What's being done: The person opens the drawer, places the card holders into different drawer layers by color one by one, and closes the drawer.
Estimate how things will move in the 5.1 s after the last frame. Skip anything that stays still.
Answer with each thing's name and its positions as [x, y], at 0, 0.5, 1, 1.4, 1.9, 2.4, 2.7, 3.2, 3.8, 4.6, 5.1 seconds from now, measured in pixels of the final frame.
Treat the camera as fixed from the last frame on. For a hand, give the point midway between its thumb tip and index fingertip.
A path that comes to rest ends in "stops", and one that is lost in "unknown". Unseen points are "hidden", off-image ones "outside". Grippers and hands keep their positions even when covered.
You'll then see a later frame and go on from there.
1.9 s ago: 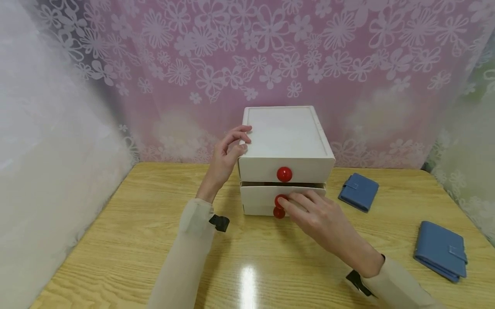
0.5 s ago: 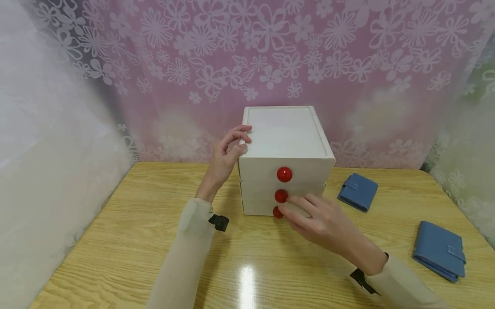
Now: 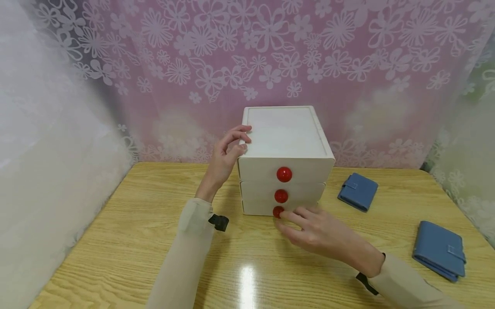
white drawer with red knob: [279, 209] [279, 209] [280, 208] [280, 208] [280, 208] [280, 213] [280, 213] [280, 215] [281, 221] [282, 229] [281, 233]
right hand: [287, 228] [279, 230] [275, 229] [276, 231] [276, 229] [282, 226] [285, 220] [282, 219] [283, 228] [285, 236] [284, 241]

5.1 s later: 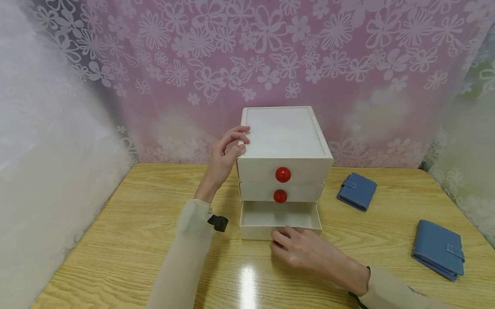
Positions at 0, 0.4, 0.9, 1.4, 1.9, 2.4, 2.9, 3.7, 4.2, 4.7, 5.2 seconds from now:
right hand: [283, 242] [284, 245] [285, 246] [284, 246] [285, 247] [284, 250] [287, 254] [304, 248] [316, 244] [333, 240] [355, 234]

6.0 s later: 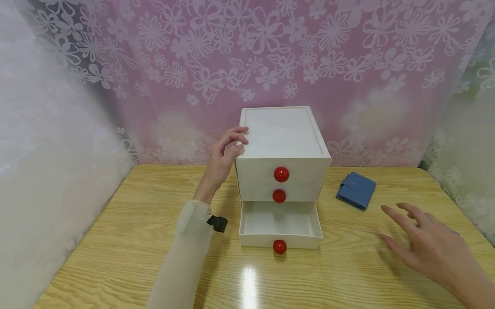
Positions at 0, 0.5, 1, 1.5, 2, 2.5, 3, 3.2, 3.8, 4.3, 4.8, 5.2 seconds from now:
blue card holder: [437, 248] [437, 248] [437, 248] [437, 247] [432, 241] [417, 227] [403, 224] [401, 220] [395, 218] [381, 223] [365, 224] [356, 220]
right hand: [386, 222] [402, 229] [412, 236] [413, 242] [411, 232] [411, 224] [415, 226] [414, 228] [405, 231] [393, 235] [381, 237] [371, 236]

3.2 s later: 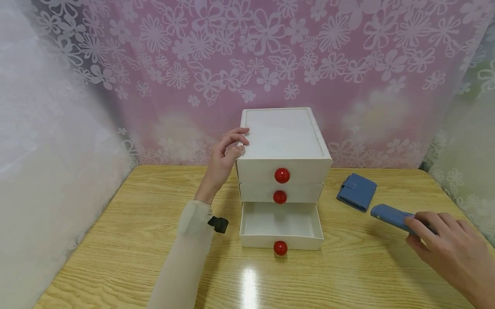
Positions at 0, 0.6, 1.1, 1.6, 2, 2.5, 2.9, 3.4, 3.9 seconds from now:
blue card holder: [402, 221] [396, 220] [384, 223] [371, 223] [361, 221] [343, 221] [332, 220] [317, 220] [306, 221]
right hand: [415, 228] [405, 232] [393, 235] [381, 238] [372, 236] [357, 234] [347, 233] [331, 232] [318, 229]

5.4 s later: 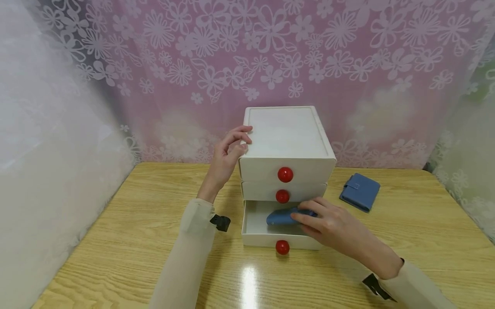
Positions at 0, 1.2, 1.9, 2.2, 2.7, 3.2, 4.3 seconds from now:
right hand: [301, 223] [326, 217] [348, 208] [352, 204] [355, 197] stops

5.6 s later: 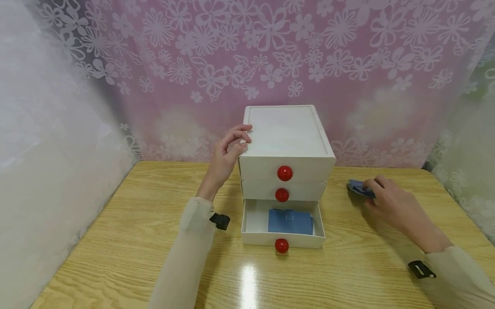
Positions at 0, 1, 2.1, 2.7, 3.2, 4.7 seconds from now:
blue card holder: [365, 190] [369, 196] [359, 206] [349, 213] [334, 215] [300, 213]
right hand: [366, 194] [381, 199] [380, 216] [369, 225] [354, 227] [319, 224]

